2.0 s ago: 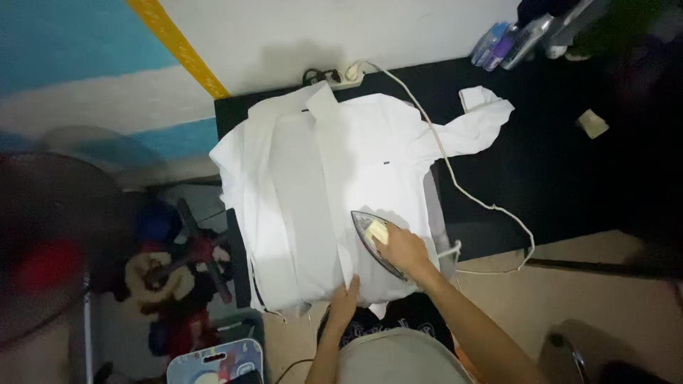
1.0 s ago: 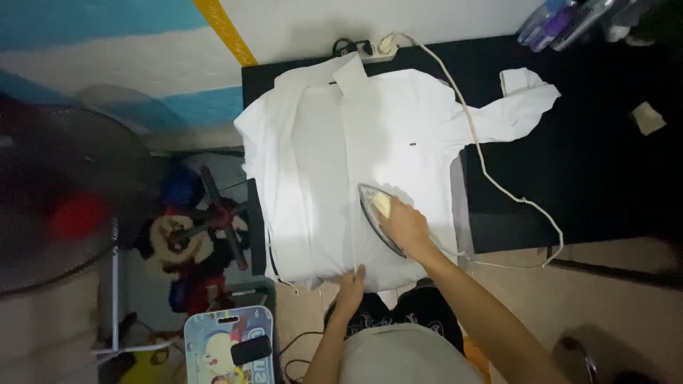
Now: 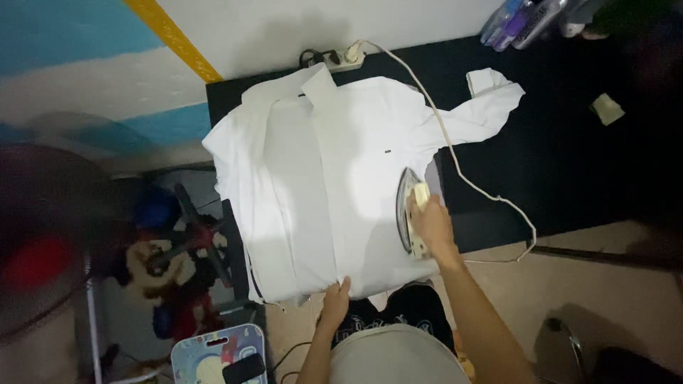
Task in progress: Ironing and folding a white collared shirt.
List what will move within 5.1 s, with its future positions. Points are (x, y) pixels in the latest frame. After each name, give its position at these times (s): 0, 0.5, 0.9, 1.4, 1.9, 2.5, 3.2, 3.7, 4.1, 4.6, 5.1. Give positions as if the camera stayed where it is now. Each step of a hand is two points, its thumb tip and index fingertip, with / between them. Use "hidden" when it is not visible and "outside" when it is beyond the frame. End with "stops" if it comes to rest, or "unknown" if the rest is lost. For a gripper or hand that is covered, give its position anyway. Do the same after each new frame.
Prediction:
cream electric iron: (415, 212) (415, 234) (407, 204) (378, 228) (359, 227) (350, 224) (349, 252) (331, 197) (345, 252) (335, 216) (365, 243)
left hand: (347, 277)/(347, 286) (347, 278)/(348, 286) (345, 280)/(347, 285) (343, 281)/(346, 284) (343, 280)/(346, 290) (345, 285)/(347, 294) (350, 312)/(348, 314) (354, 315)/(349, 322) (351, 318)/(348, 317) (345, 306)/(338, 306) (315, 191)/(311, 185)
right hand: (411, 196)/(429, 205) (412, 223)/(429, 226) (400, 191)/(419, 198) (372, 225)/(390, 220) (356, 231)/(367, 214) (338, 217)/(351, 212) (337, 245)/(351, 245) (320, 186)/(334, 189) (338, 249)/(352, 241) (325, 209)/(341, 207) (356, 235)/(372, 235)

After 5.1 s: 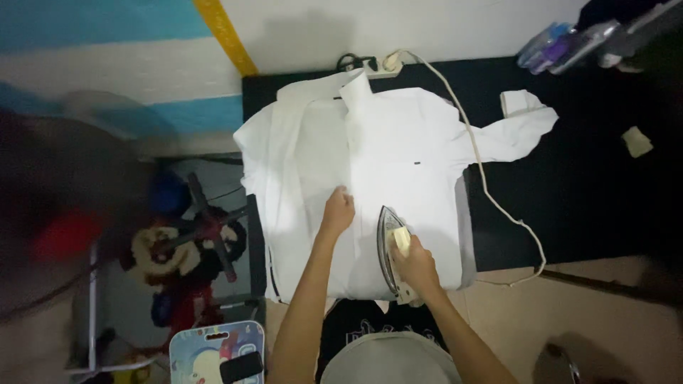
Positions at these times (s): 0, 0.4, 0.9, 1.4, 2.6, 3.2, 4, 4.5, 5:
cream electric iron: (398, 253) (393, 221) (394, 212) (390, 180) (390, 134) (393, 136) (402, 128) (408, 124) (417, 116)
white collared shirt: (356, 185) (359, 188) (359, 189) (365, 186) (362, 170) stops
left hand: (349, 194)/(344, 188) (357, 189)/(353, 188) (342, 170)/(343, 177) (360, 110)/(353, 118) (358, 106)/(353, 108) stops
right hand: (391, 244)/(405, 245) (386, 216)/(398, 213) (384, 208)/(395, 205) (382, 173)/(394, 176) (387, 122)/(402, 129) (390, 126)/(388, 137) (405, 116)/(401, 125) (414, 110)/(408, 120) (422, 99)/(418, 110)

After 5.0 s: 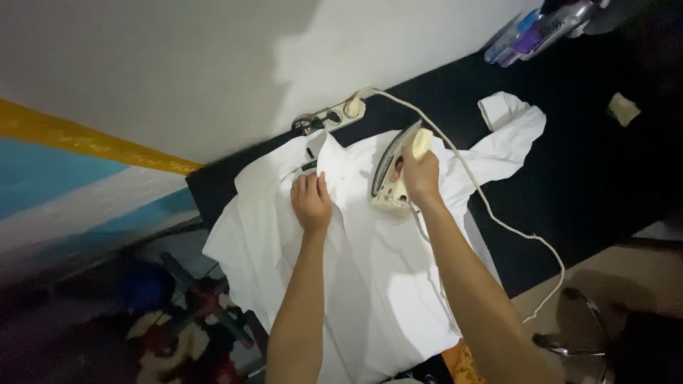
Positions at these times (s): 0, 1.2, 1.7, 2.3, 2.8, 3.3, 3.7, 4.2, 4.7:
cream electric iron: (401, 167) (433, 288) (412, 253) (418, 268) (415, 274) (392, 245) (402, 268) (380, 247) (418, 289)
left hand: (323, 174)/(319, 177) (386, 255)/(392, 242) (363, 254)/(346, 237) (358, 246)/(345, 233) (356, 246)/(353, 246) (344, 221)/(339, 226) stops
right hand: (403, 147)/(400, 159) (428, 297)/(432, 291) (403, 248)/(413, 257) (408, 262)/(427, 240) (413, 279)/(429, 265) (389, 244)/(404, 233) (396, 270)/(411, 266) (373, 248)/(390, 240) (415, 297)/(428, 293)

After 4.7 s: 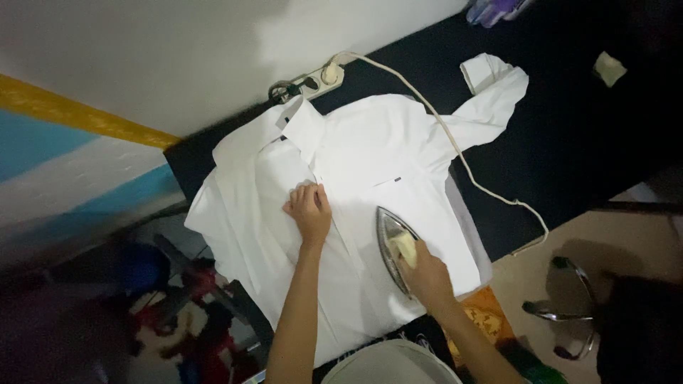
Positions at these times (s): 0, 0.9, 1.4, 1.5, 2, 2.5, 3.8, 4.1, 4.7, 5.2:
cream electric iron: (402, 251) (440, 247) (434, 249) (426, 265) (390, 243) (392, 255) (411, 278) (397, 272) (450, 286) (419, 297)
white collared shirt: (337, 213) (328, 220) (328, 220) (328, 220) (328, 220) (328, 220) (334, 227) (327, 215) (331, 225) (334, 227)
left hand: (321, 186)/(321, 195) (386, 235)/(373, 212) (367, 260)/(343, 245) (365, 270)/(341, 255) (358, 288)/(339, 280) (369, 309)/(362, 309) (380, 338)/(377, 336) (384, 338)/(378, 338) (376, 332)/(369, 336) (327, 335)/(326, 339)
right hand: (399, 259)/(412, 254) (441, 246)/(453, 235) (429, 250)/(443, 236) (423, 269)/(431, 243) (392, 249)/(388, 231) (395, 258)/(388, 239) (407, 287)/(414, 267) (390, 279)/(398, 260) (458, 300)/(453, 273) (426, 319)/(401, 302)

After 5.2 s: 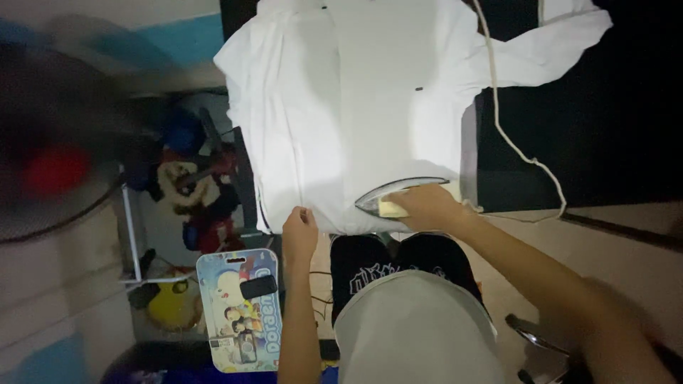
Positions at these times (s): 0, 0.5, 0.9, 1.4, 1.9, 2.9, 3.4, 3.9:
cream electric iron: (403, 201) (415, 206) (448, 190) (454, 157) (453, 164) (388, 184) (420, 199) (381, 203)
left hand: (309, 210)/(307, 215) (307, 213)/(304, 216) (361, 210)/(357, 202) (375, 220)/(366, 218) (376, 219)/(361, 213) (348, 219)/(339, 210) (347, 222)/(344, 220) (355, 239)/(350, 247)
right hand: (402, 221)/(385, 201) (420, 226)/(403, 202) (445, 192)/(459, 185) (447, 146)/(465, 147) (450, 154)/(465, 158) (386, 198)/(389, 177) (426, 213)/(414, 193) (390, 218)/(369, 198)

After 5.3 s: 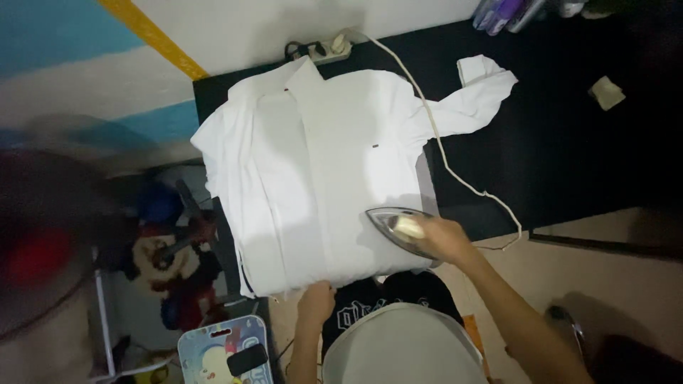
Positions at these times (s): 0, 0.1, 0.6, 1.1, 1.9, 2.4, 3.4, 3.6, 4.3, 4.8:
cream electric iron: (408, 229) (428, 223) (561, 175) (569, 155) (584, 141) (590, 137) (628, 98) stops
white collared shirt: (318, 175) (321, 177) (327, 175) (327, 175) (347, 142) (352, 150) (354, 151) (355, 149) (376, 139) (364, 145)
left hand: (332, 290)/(327, 292) (335, 280)/(330, 285) (424, 201)/(426, 195) (456, 149)/(443, 146) (498, 113)/(503, 89) (469, 129)/(477, 114) (443, 147)/(443, 124) (460, 139)/(461, 110) (469, 117)/(468, 90) (444, 123)/(448, 111)
right hand: (412, 240)/(411, 221) (445, 233)/(442, 222) (558, 195)/(567, 182) (562, 177)/(567, 171) (573, 161)/(574, 159) (573, 162)/(595, 155) (565, 64)/(576, 58) (596, 67)/(592, 61) (633, 62)/(656, 44) (625, 78)/(633, 81)

